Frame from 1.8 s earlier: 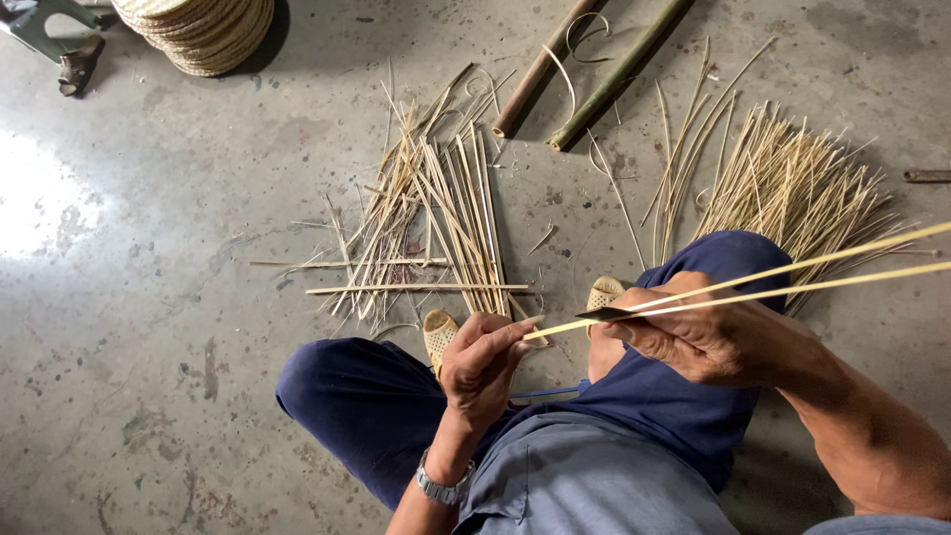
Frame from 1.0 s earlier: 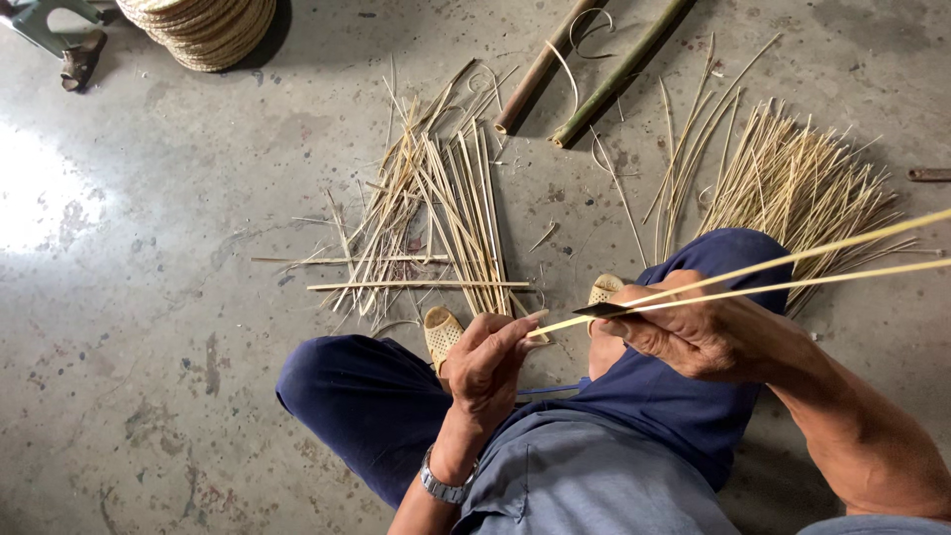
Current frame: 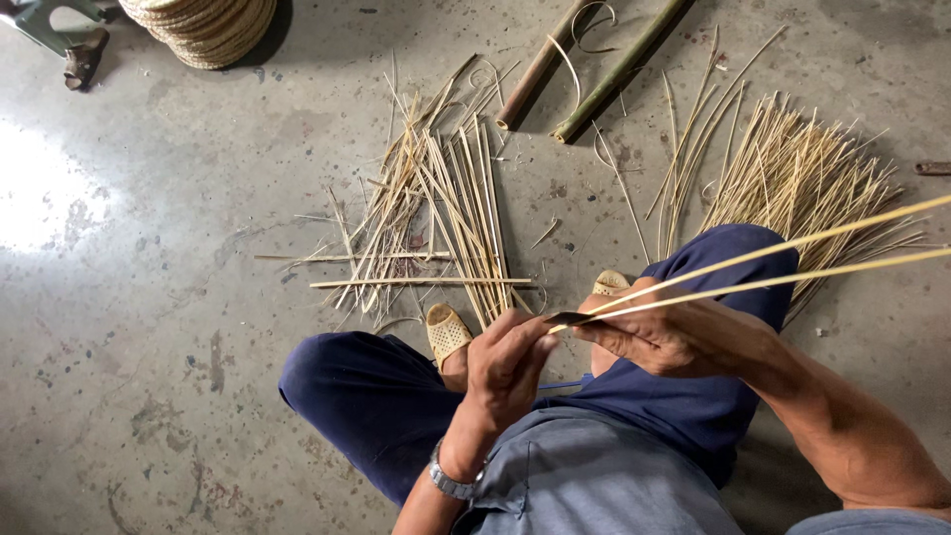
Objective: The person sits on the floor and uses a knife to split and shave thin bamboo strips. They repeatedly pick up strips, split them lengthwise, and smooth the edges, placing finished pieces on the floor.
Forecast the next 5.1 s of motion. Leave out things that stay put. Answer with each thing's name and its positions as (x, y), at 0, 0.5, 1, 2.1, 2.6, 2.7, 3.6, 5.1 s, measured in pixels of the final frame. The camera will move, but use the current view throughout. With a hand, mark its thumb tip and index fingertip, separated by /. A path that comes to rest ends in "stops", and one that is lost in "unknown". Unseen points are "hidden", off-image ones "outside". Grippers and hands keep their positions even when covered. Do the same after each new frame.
wooden-handled knife: (576, 318) (659, 331) (654, 337) (607, 332) (603, 337) (618, 341) (690, 384) hidden
narrow split bamboo strip: (743, 275) (640, 228) (586, 218) (442, 153) (450, 153) (426, 150) (523, 325) (689, 194)
left hand: (560, 344)/(557, 308) (600, 319)/(627, 295) (579, 271)/(590, 268) (473, 195)/(488, 184) (462, 195)/(472, 181) (438, 183)/(447, 173) (354, 191)/(364, 193) (496, 289)/(489, 285)
right hand: (594, 347)/(570, 332) (596, 377)/(573, 363) (582, 379)/(576, 371) (561, 316)/(558, 315) (560, 322)/(561, 326) (576, 333)/(580, 339) (662, 397)/(666, 384) (658, 288)/(671, 295)

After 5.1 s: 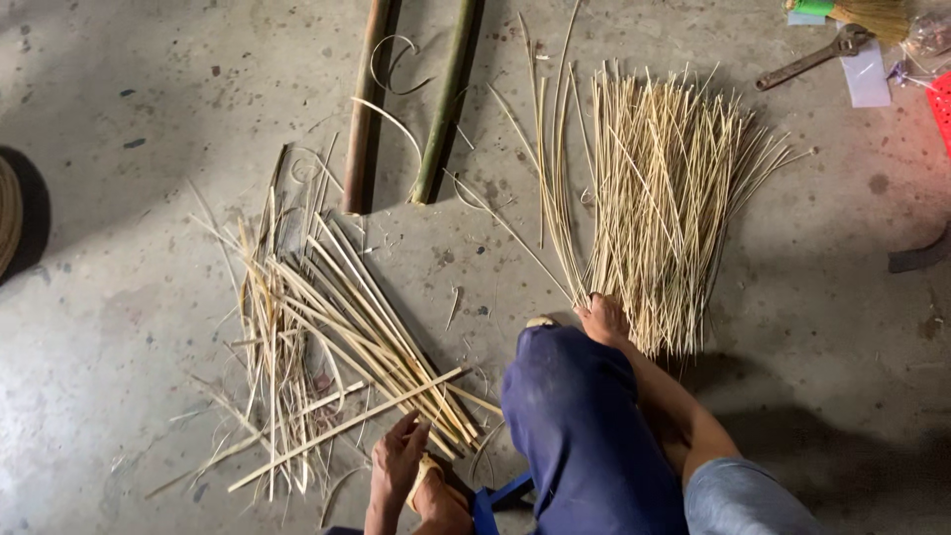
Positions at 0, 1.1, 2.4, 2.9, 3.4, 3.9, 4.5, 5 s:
wooden-handled knife: hidden (595, 340) (599, 343) (598, 348) (586, 324) (456, 370) (432, 357) (392, 338)
long flat bamboo strip: (346, 428) (346, 428) (346, 428) (346, 428) (346, 428) (346, 428) (350, 456) (291, 450)
small bunch of thin bamboo strips: (553, 171) (547, 198) (536, 193) (535, 194) (525, 188) (476, 215) stops
left hand: (424, 426)/(414, 412) (440, 464)/(429, 449) (447, 467)/(435, 447) (451, 471)/(439, 448) (450, 470)/(436, 451) (436, 475)/(422, 450) (449, 471)/(433, 453) (297, 446)/(336, 421)
right hand: (577, 304)/(591, 303) (551, 272)/(564, 274) (549, 283)/(560, 285) (559, 281)/(562, 289) (548, 252)/(557, 268) (462, 378)/(466, 364) (463, 397)/(466, 396) (403, 365)/(408, 358)

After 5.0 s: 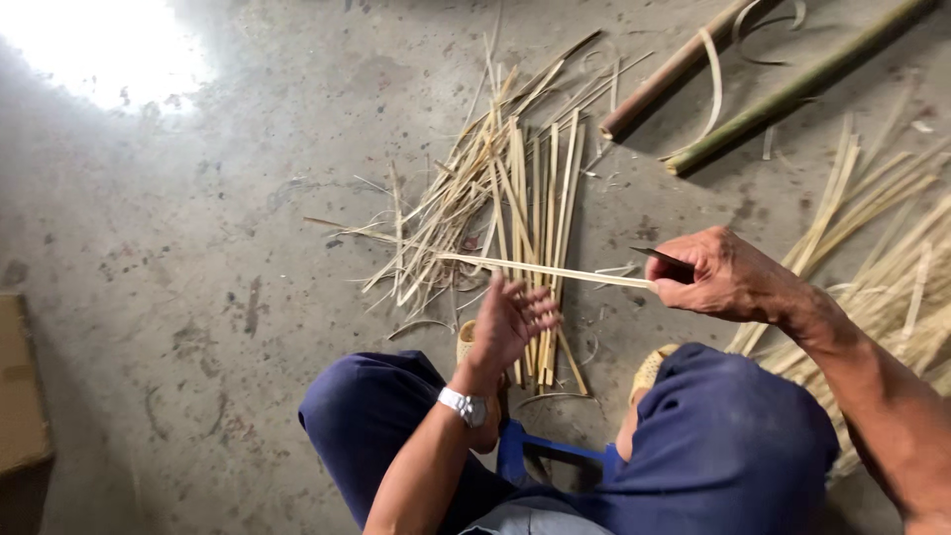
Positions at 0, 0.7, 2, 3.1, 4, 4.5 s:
wooden-handled knife: (669, 262) (710, 392) (811, 393) outside (709, 494) (666, 447)
long flat bamboo strip: (547, 270) (420, 322) (538, 298) (606, 481) (611, 456) (591, 438)
left hand: (499, 273)/(531, 282) (442, 284)/(449, 273) (362, 236)/(368, 227) (612, 414)/(644, 410) (618, 419)/(635, 392) (603, 409)/(612, 357)
right hand: (658, 288)/(663, 287) (637, 378)/(636, 359) (837, 312)/(822, 343) (701, 462)/(690, 430) (685, 464)/(664, 431) (614, 420)/(613, 422)

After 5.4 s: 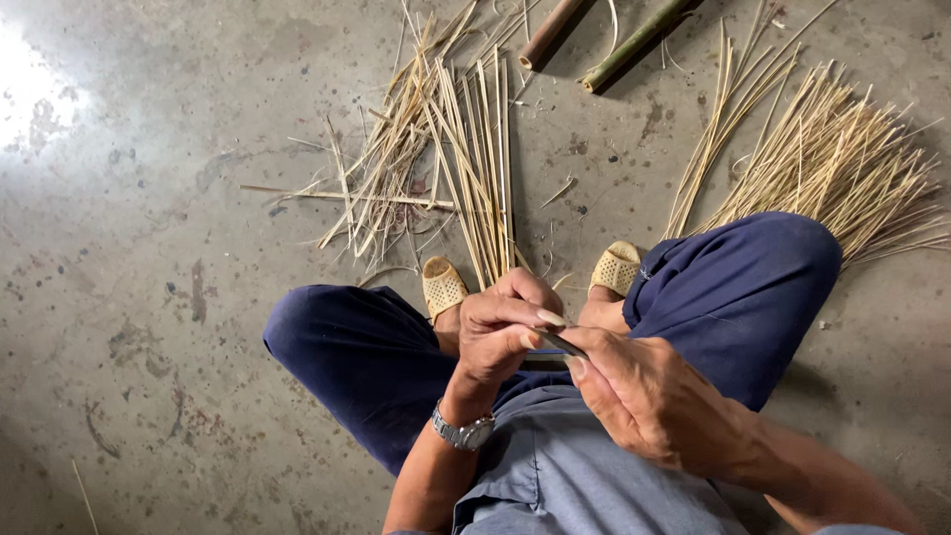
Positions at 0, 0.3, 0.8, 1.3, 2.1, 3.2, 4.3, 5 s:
wooden-handled knife: (565, 345) (572, 359) (567, 364) (563, 366) (576, 413) (590, 431) (589, 385) (662, 384)
long flat bamboo strip: (535, 337) (548, 351) (546, 354) (547, 355) (559, 401) (573, 417) (586, 389) (439, 327)
left hand: (535, 343)/(548, 323) (544, 359)/(553, 337) (545, 361)/(554, 339) (546, 365)/(555, 341) (551, 411)/(555, 387) (570, 432)/(568, 405) (590, 404)/(579, 331) (675, 338)/(586, 187)
right hand: (577, 373)/(564, 338) (581, 383)/(561, 337) (579, 386)/(562, 356) (578, 388)/(566, 355) (599, 431)/(590, 407) (615, 435)/(617, 428) (622, 425)/(633, 411) (629, 361)/(593, 347)

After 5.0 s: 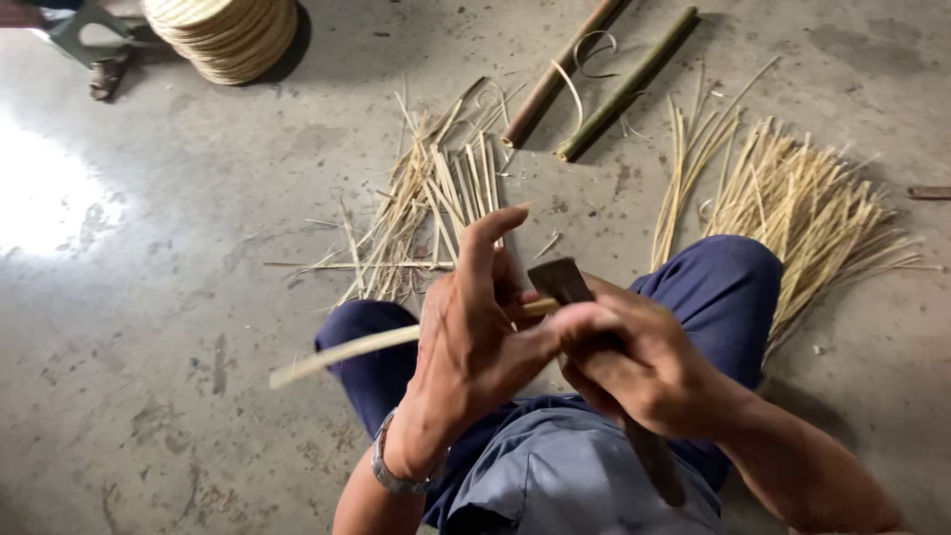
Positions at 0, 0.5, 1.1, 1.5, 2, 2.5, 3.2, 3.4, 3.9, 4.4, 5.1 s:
wooden-handled knife: (606, 372) (591, 333) (579, 325) (576, 328) (581, 316) (557, 291) (531, 282) (518, 277) (496, 289) (512, 276) (508, 257)
long flat bamboo strip: (409, 334) (414, 330) (407, 330) (401, 333) (421, 317) (470, 266) (461, 245) (485, 211) (445, 219) (408, 269) (400, 274)
left hand: (602, 322)/(517, 209) (552, 232)/(504, 203) (527, 223)/(489, 202) (505, 223)/(475, 209) (446, 225)/(441, 212) (470, 171)/(462, 148) (369, 159)/(395, 134) (469, 175)/(473, 144) (359, 168)/(375, 144) (266, 206)/(281, 171) (290, 235)/(305, 197)
right hand: (578, 355)/(544, 344) (553, 266)/(533, 269) (542, 254)/(533, 265) (539, 252)/(527, 256) (544, 241)/(523, 239) (544, 223)/(505, 202) (513, 198)/(493, 215) (475, 209)/(481, 238) (451, 225)/(454, 240) (480, 182)/(472, 201) (470, 178)/(463, 203)

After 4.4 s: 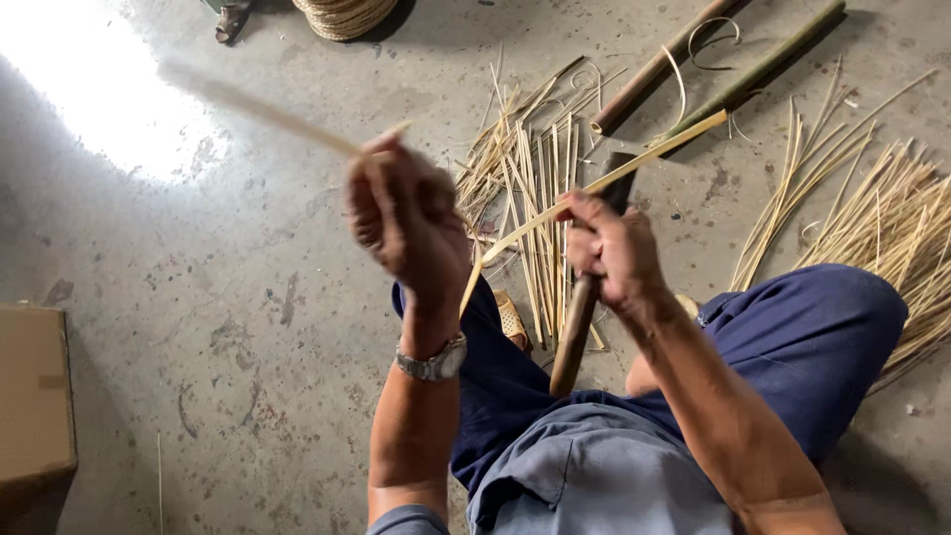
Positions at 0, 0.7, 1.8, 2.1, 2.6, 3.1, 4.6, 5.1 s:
wooden-handled knife: (587, 282) (587, 261) (543, 262) (531, 270) (554, 279) (523, 278) (549, 309) (555, 309)
long flat bamboo strip: (490, 253) (484, 253) (483, 229) (461, 249) (446, 273) (476, 233) (458, 296) (458, 301)
left hand: (387, 172)/(405, 144) (403, 195)/(422, 165) (450, 203)/(452, 173) (427, 208)/(436, 192) (303, 241)/(316, 206) (461, 230)/(466, 212) (391, 264)/(408, 243) (419, 279)/(437, 263)
right hand: (574, 187)/(562, 204) (565, 179)/(553, 203) (499, 220)/(501, 234) (482, 227)/(481, 245) (525, 213)/(524, 233) (473, 238)/(477, 250) (515, 257)/(517, 279) (525, 257)/(528, 277)

